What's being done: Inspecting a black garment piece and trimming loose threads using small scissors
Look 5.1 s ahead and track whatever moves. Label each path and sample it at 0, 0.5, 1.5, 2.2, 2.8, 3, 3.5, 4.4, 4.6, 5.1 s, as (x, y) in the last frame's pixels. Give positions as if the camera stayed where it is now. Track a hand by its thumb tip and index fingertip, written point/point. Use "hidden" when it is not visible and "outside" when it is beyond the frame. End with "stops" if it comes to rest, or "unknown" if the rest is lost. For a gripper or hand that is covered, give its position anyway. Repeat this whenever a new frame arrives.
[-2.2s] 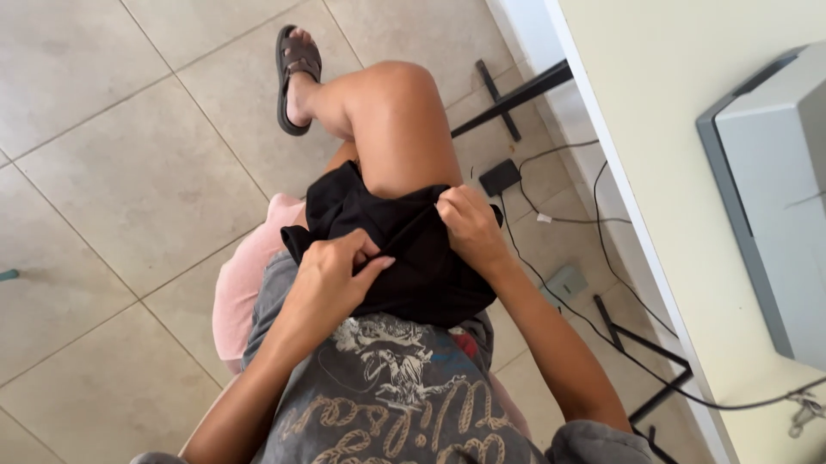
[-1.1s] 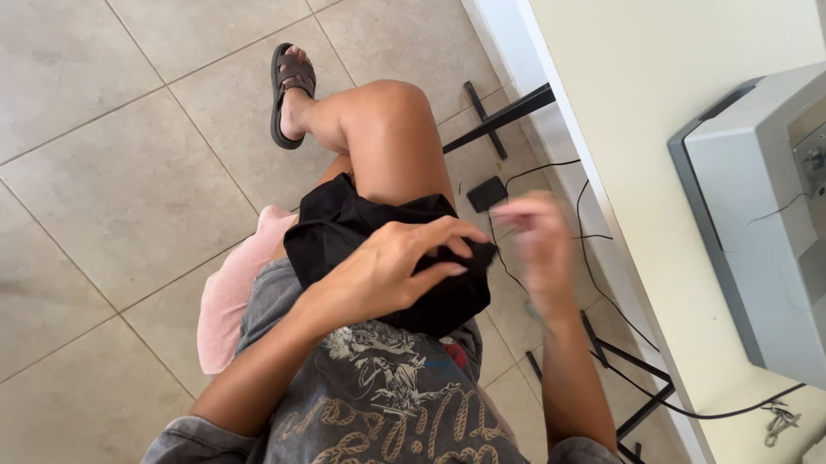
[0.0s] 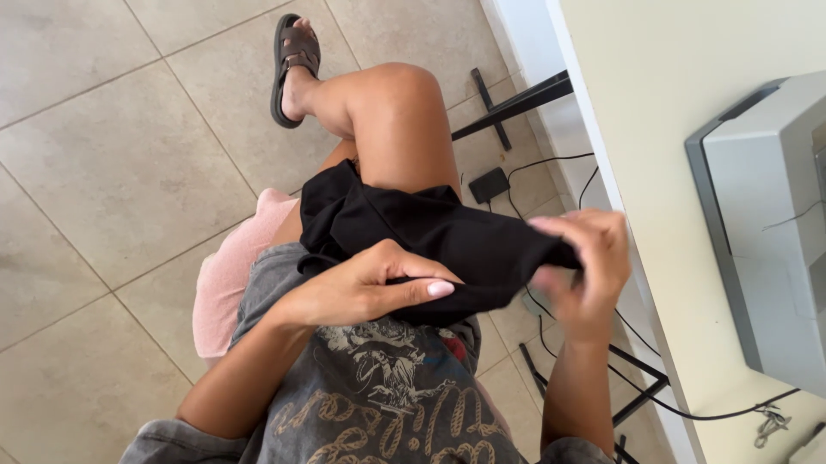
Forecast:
black garment: (419, 242) (403, 238) (401, 238) (413, 243) (262, 273) (342, 256) (436, 242) (400, 219) (415, 225) (425, 233)
small scissors with black-and-white handles: (770, 424) (770, 424) (770, 424) (770, 424) (770, 424) hidden hidden (517, 248) (512, 263) (501, 301)
left hand: (444, 287)/(465, 309) (453, 317)/(479, 278) (477, 299)/(493, 301) (448, 259)/(467, 257) (180, 247)/(180, 240) (265, 215)/(267, 208) (408, 221)/(417, 205) (436, 270)/(457, 245) (434, 267)/(449, 272) (439, 289)/(430, 279)
right hand: (532, 271)/(536, 233) (516, 285)/(504, 259) (520, 292)/(507, 277) (595, 287)/(573, 275) (714, 206)/(705, 192) (679, 233)/(707, 257) (663, 283)/(646, 291) (466, 282)/(475, 269) (494, 297)/(494, 297) (510, 293)/(506, 310)

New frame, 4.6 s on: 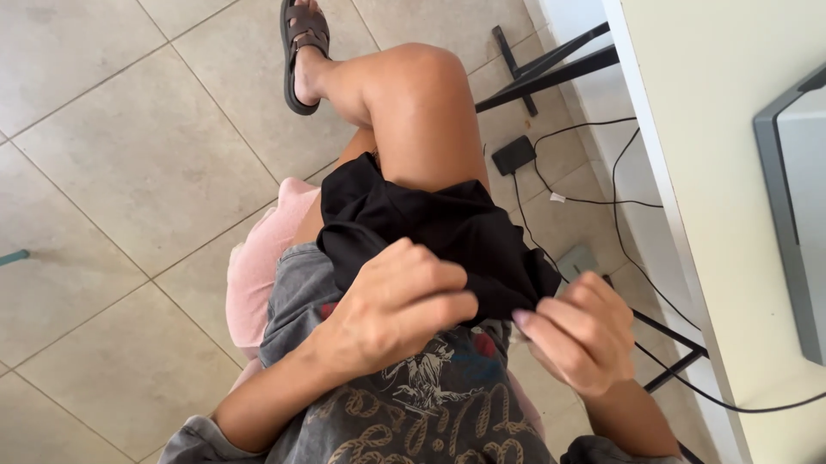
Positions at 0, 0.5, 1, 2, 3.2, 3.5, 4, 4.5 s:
small scissors with black-and-white handles: (545, 300) (532, 347) (530, 344) (538, 355) (567, 325) (523, 342) (577, 324) (543, 343)
left hand: (456, 294)/(473, 296) (462, 312)/(451, 304) (480, 319)/(479, 310) (460, 377)/(459, 350) (506, 339)/(495, 351) (494, 339)/(495, 332) (505, 344)/(493, 343) (508, 331)/(482, 342)
right hand: (523, 313)/(523, 312) (541, 307)/(537, 323) (542, 309)/(533, 325) (543, 315)/(543, 333) (523, 315)/(533, 323) (511, 306)/(504, 301) (521, 296)/(525, 286) (533, 310)/(526, 303)

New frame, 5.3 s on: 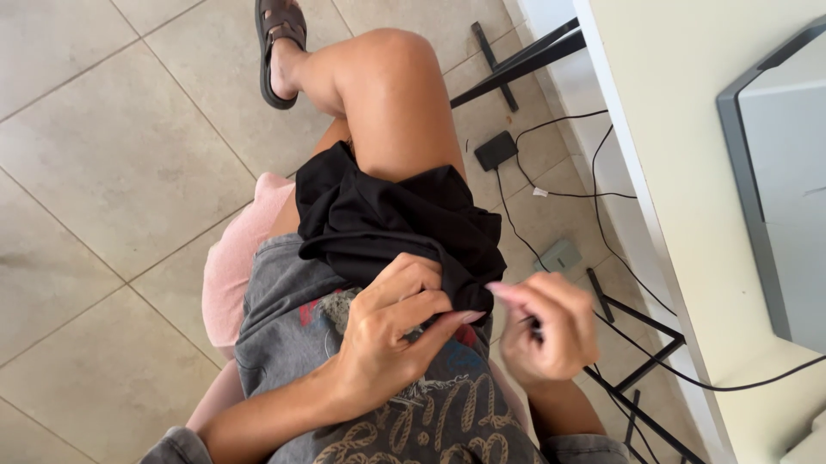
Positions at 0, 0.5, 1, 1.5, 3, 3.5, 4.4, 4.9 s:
small scissors with black-and-white handles: (532, 327) (516, 303) (502, 282) (531, 360) (510, 375) (509, 371) stops
left hand: (477, 310)/(448, 320) (476, 306)/(450, 313) (468, 310)/(449, 322) (471, 311)/(448, 321) (474, 324)/(447, 339) stops
right hand: (517, 280)/(504, 284) (491, 291)/(492, 288) (509, 269)/(479, 272) (553, 347)/(502, 332) (522, 420)/(460, 364) (524, 421)/(455, 365) (510, 419)/(456, 366) (508, 425)/(455, 370)

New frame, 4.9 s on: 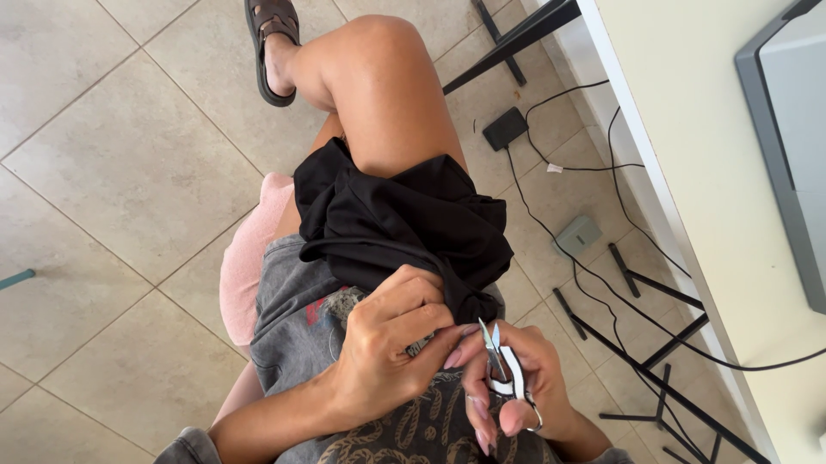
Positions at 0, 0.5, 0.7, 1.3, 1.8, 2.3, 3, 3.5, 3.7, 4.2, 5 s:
black garment: (404, 223) (403, 222) (401, 223) (401, 219) (403, 222) (400, 234) (378, 268) (367, 254) (361, 243) (374, 246) (376, 242)
small scissors with black-and-white handles: (503, 367) (528, 339) (541, 336) (512, 343) (512, 343) (561, 274) (536, 286) (490, 275) (460, 282) (492, 400) (494, 385)
left hand: (469, 317)/(446, 335) (473, 321)/(454, 331) (477, 324)/(450, 334) (471, 317)/(448, 327) (472, 316)/(449, 325) (437, 316)/(412, 336) (427, 357)/(444, 349) (432, 349)/(443, 342) (421, 349)/(441, 335) (425, 338)/(443, 337) (422, 342)/(444, 343)
right hand: (506, 425)/(456, 366) (470, 322)/(493, 320) (524, 338)/(514, 309) (492, 350)/(498, 308) (498, 323)/(490, 301) (501, 297)/(493, 243) (480, 307)/(490, 282) (454, 309)/(469, 290) (449, 323)/(450, 288) (498, 439)/(449, 407) (509, 443)/(434, 393)

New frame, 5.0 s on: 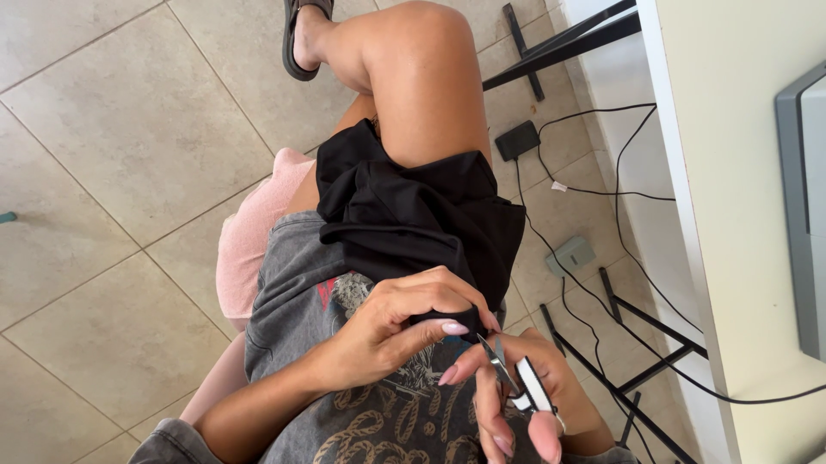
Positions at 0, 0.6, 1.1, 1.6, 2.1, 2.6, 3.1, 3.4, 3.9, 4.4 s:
black garment: (421, 222) (424, 222) (430, 223) (437, 220) (441, 220) (442, 220) (441, 220) (439, 209) (434, 214) (434, 227)
small scissors with black-and-white handles: (520, 380) (532, 372) (531, 368) (522, 370) (526, 376) (533, 368) (533, 382) (496, 349) (530, 322) (587, 300)
left hand: (459, 327)/(476, 332) (459, 323)/(473, 325) (465, 324)/(475, 328) (471, 317)/(479, 321) (477, 317)/(494, 323) (476, 320)/(491, 321) (481, 319)/(498, 316) (467, 309)/(509, 272) (470, 301)/(499, 298) (496, 337)/(493, 316)
right hand: (540, 437)/(451, 383) (575, 409)/(449, 354) (589, 410)/(451, 357) (550, 418)/(448, 342) (544, 429)/(450, 350) (562, 411)/(453, 348) (524, 427)/(482, 360) (450, 353)/(495, 322) (485, 319)/(533, 304) (542, 297)/(570, 281)

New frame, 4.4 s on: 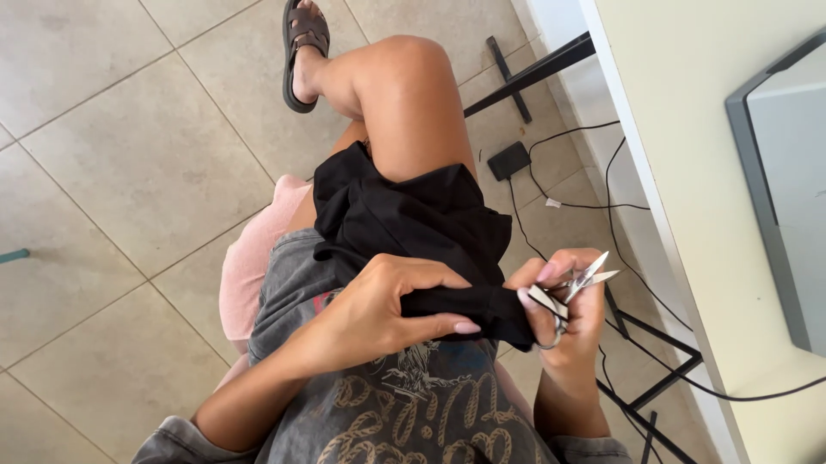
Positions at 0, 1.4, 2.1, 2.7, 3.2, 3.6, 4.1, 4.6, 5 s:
small scissors with black-and-white handles: (564, 294) (521, 328) (539, 320) (524, 335) (521, 338) (522, 306) (518, 288) (503, 380) (505, 380)
left hand: (478, 327)/(476, 310) (469, 293)/(469, 291) (460, 289)/(441, 310) (461, 310)/(450, 323) (466, 315)/(468, 312) (467, 323)/(463, 318) (452, 316)/(472, 317) (457, 318)/(478, 320) (459, 323)/(478, 319)
right hand: (522, 293)/(548, 278) (489, 323)/(494, 282) (501, 299)/(521, 292) (487, 318)/(494, 294) (486, 315)/(485, 307) (496, 311)/(515, 282) (484, 289)/(501, 247) (470, 417)/(482, 354) (478, 397)/(489, 350)

